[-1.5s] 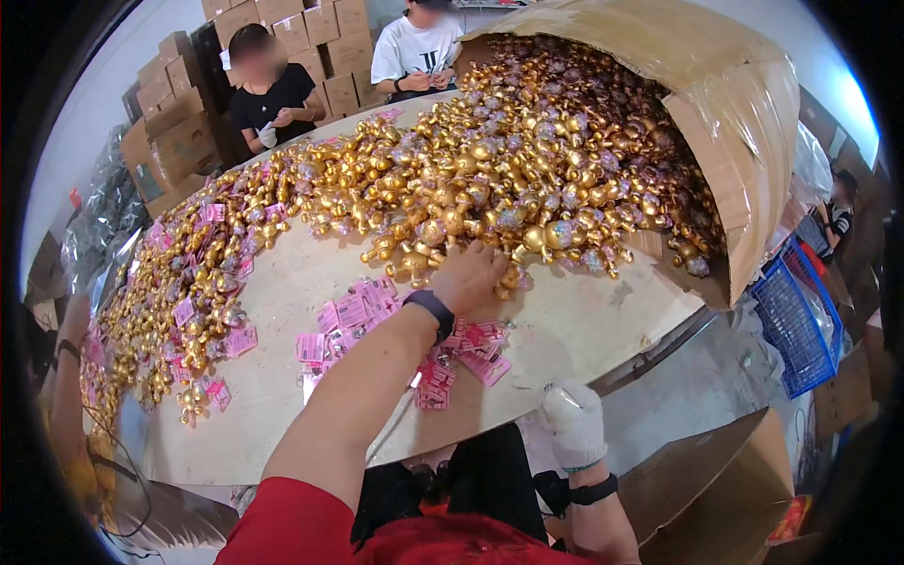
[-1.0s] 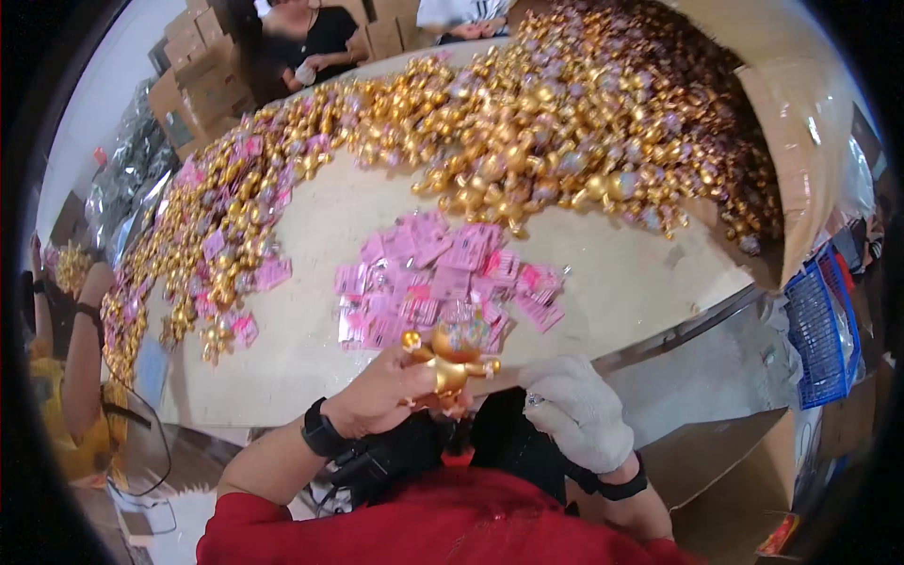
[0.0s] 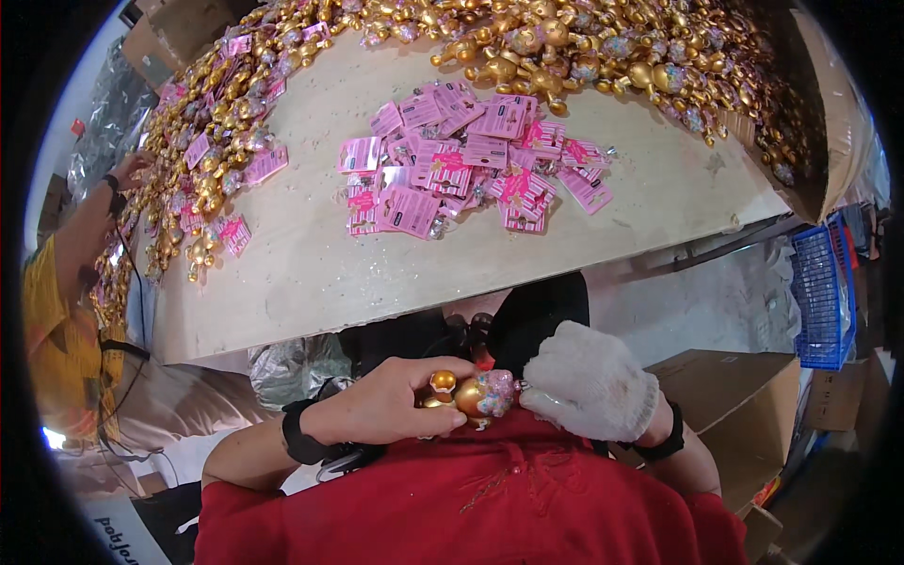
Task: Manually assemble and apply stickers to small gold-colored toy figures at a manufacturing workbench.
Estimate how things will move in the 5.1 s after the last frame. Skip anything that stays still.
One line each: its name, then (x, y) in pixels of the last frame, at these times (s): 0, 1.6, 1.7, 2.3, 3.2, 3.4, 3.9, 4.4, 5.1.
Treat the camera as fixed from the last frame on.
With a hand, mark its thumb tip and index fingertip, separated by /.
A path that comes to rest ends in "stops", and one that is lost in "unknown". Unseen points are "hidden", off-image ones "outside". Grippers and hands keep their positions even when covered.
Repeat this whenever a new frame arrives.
gold bear toy figure: (468, 395) (384, 346) (346, 314) hidden hidden hidden hidden hidden hidden
pink tag with metal keychain: (520, 384) (494, 324) (439, 285) hidden hidden hidden hidden hidden hidden
pink tag with metal keychain: hidden hidden hidden hidden (587, 86) (614, 153) (610, 181) hidden hidden
left hand: (461, 420)/(472, 382) (388, 361)/(395, 339) (349, 323)/(357, 309) (568, 169)/(567, 136) (603, 120)/(578, 59) (611, 190)/(617, 100) (587, 196)/(570, 223) (585, 306)/(584, 291) (513, 156)/(506, 148)
right hand: (528, 400)/(540, 387) (559, 382)/(556, 329) (576, 360)/(571, 295) (649, 215)/(634, 212) (642, 191)/(622, 181) (640, 168)/(623, 154) (645, 184)/(631, 166) (553, 319)/(550, 243) (618, 236)/(611, 236)

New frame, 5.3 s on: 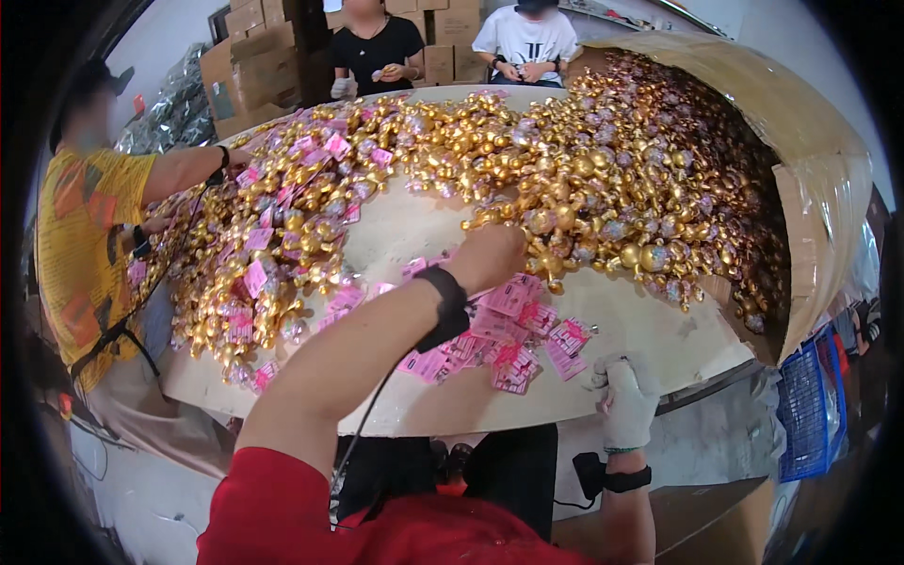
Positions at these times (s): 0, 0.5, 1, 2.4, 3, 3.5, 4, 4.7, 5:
pink tag with metal keychain: hidden (610, 396) (594, 414) (474, 511) (465, 517) (466, 522) hidden hidden hidden
gold bear toy figure: hidden (563, 252) (550, 361) (425, 512) (434, 518) (435, 520) (433, 527) (439, 532) (440, 532)
left hand: (520, 264)/(511, 257) (561, 264)/(550, 247) (513, 346)/(520, 352) (429, 529)/(433, 499) (437, 539)/(438, 506) (439, 542)/(441, 508) (433, 546)/(438, 515) (439, 548)/(440, 523) (440, 548)/(442, 522)
right hand: (616, 366)/(606, 369) (620, 366)/(613, 368) (599, 397)/(592, 392) (476, 519)/(474, 511) (481, 533)/(472, 527) (481, 536)/(480, 532) (474, 540)/(477, 536) (467, 550)/(469, 542) (464, 546)/(469, 541)

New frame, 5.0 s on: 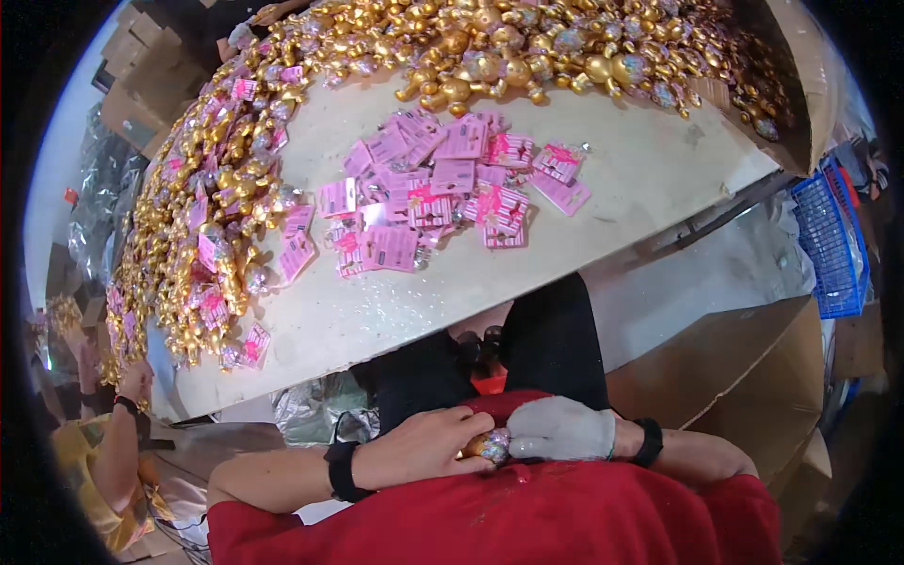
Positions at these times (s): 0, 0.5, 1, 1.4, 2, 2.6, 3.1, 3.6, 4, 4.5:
gold bear toy figure: (484, 446) (151, 259) hidden hidden hidden hidden hidden hidden hidden hidden
pile of pink tags: (431, 188) (431, 188) (441, 181) (481, 162) (466, 158) stops
pink tag with metal keychain: (558, 161) (558, 161) (558, 161) (558, 161) (573, 151) (595, 186) (570, 235) (567, 261) hidden hidden
left hand: (490, 466)/(484, 433) (155, 280)/(126, 259) (429, 250)/(374, 181) (467, 215)/(425, 143) (565, 143)/(563, 126) (581, 174)/(573, 165) (558, 199)/(568, 178) (546, 222)/(539, 218) (591, 282)/(584, 279) (578, 264)/(565, 252)
right hand: (515, 455)/(521, 446) (570, 362)/(548, 333) (538, 378)/(529, 362) (588, 304)/(580, 288) (569, 272)/(573, 260) (620, 211)/(613, 199) (590, 242)/(582, 243) (583, 262)/(573, 252) (543, 337)/(566, 219) (571, 283)/(552, 259)

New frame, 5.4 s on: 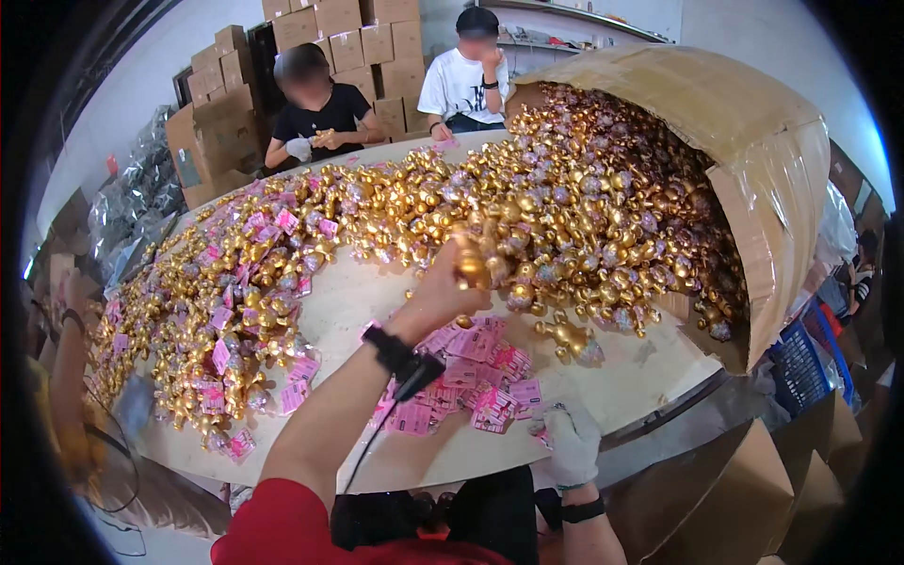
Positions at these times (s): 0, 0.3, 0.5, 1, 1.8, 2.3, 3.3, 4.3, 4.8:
pink tag with metal keychain: (542, 435) (532, 445) (469, 465) hidden hidden hidden (440, 517) hidden hidden
gold bear toy figure: (480, 260) (389, 361) (377, 431) (365, 451) (363, 457) (362, 460) (367, 454) (359, 457) (355, 450)
left hand: (477, 293)/(480, 250) (366, 342)/(398, 329) (358, 404)/(384, 398) (342, 432)/(358, 416) (362, 449)/(362, 427) (368, 457)/(365, 435) (385, 461)/(383, 435) (357, 446)/(362, 430) (358, 448)/(362, 430)
right hand: (550, 417)/(541, 415) (535, 421)/(524, 419) (464, 475)/(466, 466) (430, 491)/(436, 481) (428, 493)/(440, 492) (433, 493)/(442, 490) (427, 481)/(420, 487) (418, 500)/(434, 498) (419, 487)/(417, 493)

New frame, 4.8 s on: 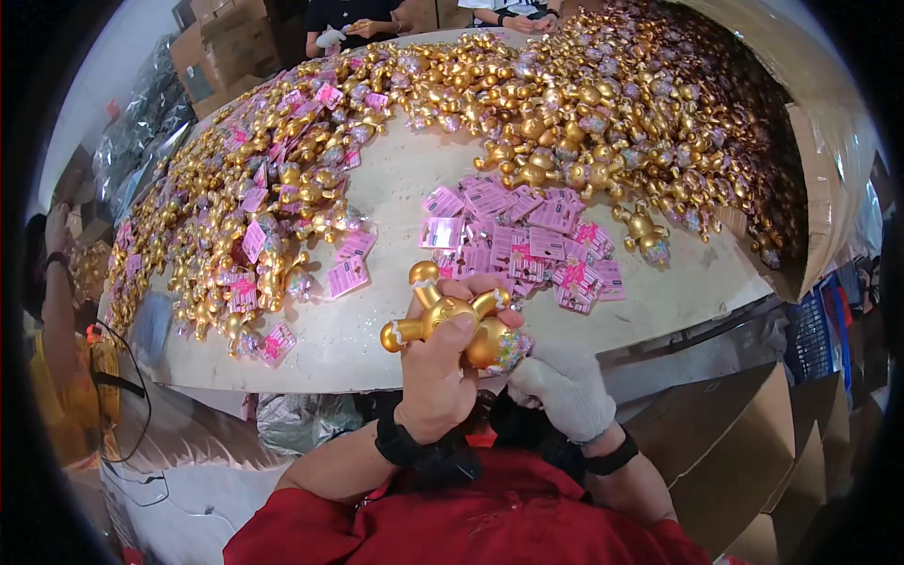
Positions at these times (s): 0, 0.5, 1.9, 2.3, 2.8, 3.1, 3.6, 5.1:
gold bear toy figure: (456, 323) (361, 259) hidden hidden hidden hidden hidden hidden
pink tag with metal keychain: (592, 240) (592, 240) (591, 234) (584, 187) (592, 340) (596, 413) (552, 444) hidden
left hand: (464, 319)/(465, 297) (380, 261)/(372, 230) (590, 249)/(587, 224) (554, 175)/(546, 149) (551, 392)/(566, 351) (563, 393)/(582, 350) (539, 410)/(548, 389) (627, 265)/(637, 245)
right hand: (518, 371)/(512, 380) (542, 363)/(522, 342) (648, 312)/(635, 307) (634, 309)/(618, 302) (604, 304)/(579, 295) (564, 373)/(545, 360) (563, 409)/(522, 386) (620, 384)/(615, 381)

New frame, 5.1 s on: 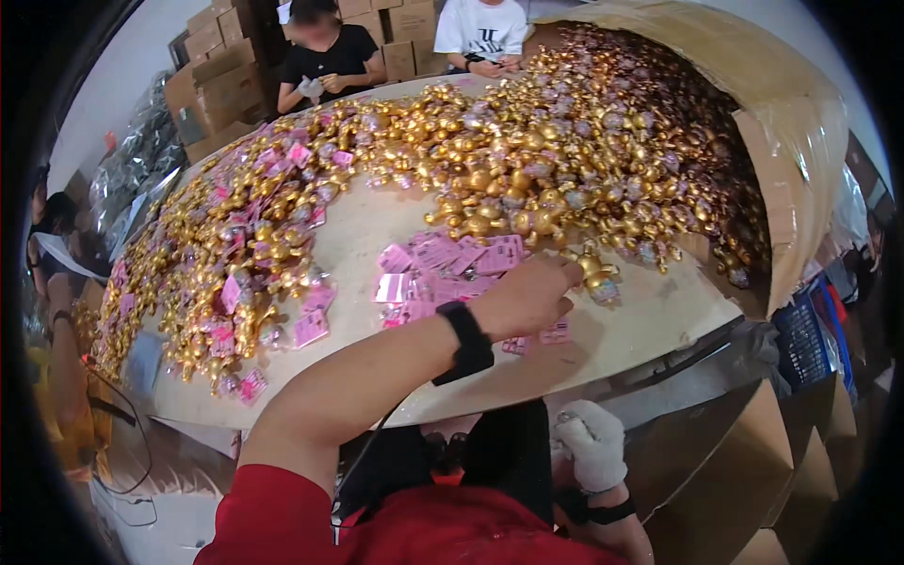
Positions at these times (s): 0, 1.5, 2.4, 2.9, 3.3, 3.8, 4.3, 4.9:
pink tag with metal keychain: hidden (477, 492) (488, 501) (486, 508) hidden hidden hidden hidden
gold bear toy figure: (595, 275) (439, 500) (463, 511) (465, 514) (472, 523) (475, 518) hidden hidden
left hand: (566, 308)/(575, 287) (438, 526)/(448, 490) (457, 533)/(467, 497) (459, 535)/(457, 509) (464, 537)/(454, 515) (465, 530)/(462, 511) (228, 254)/(208, 210) (429, 351)/(436, 320)
right hand: (562, 425)/(557, 423) (480, 497)/(485, 491) (488, 508)/(497, 500) (496, 522)/(502, 517) (495, 528)/(501, 522) (494, 520)/(499, 517) (520, 450)/(510, 441) (500, 477)/(494, 467)

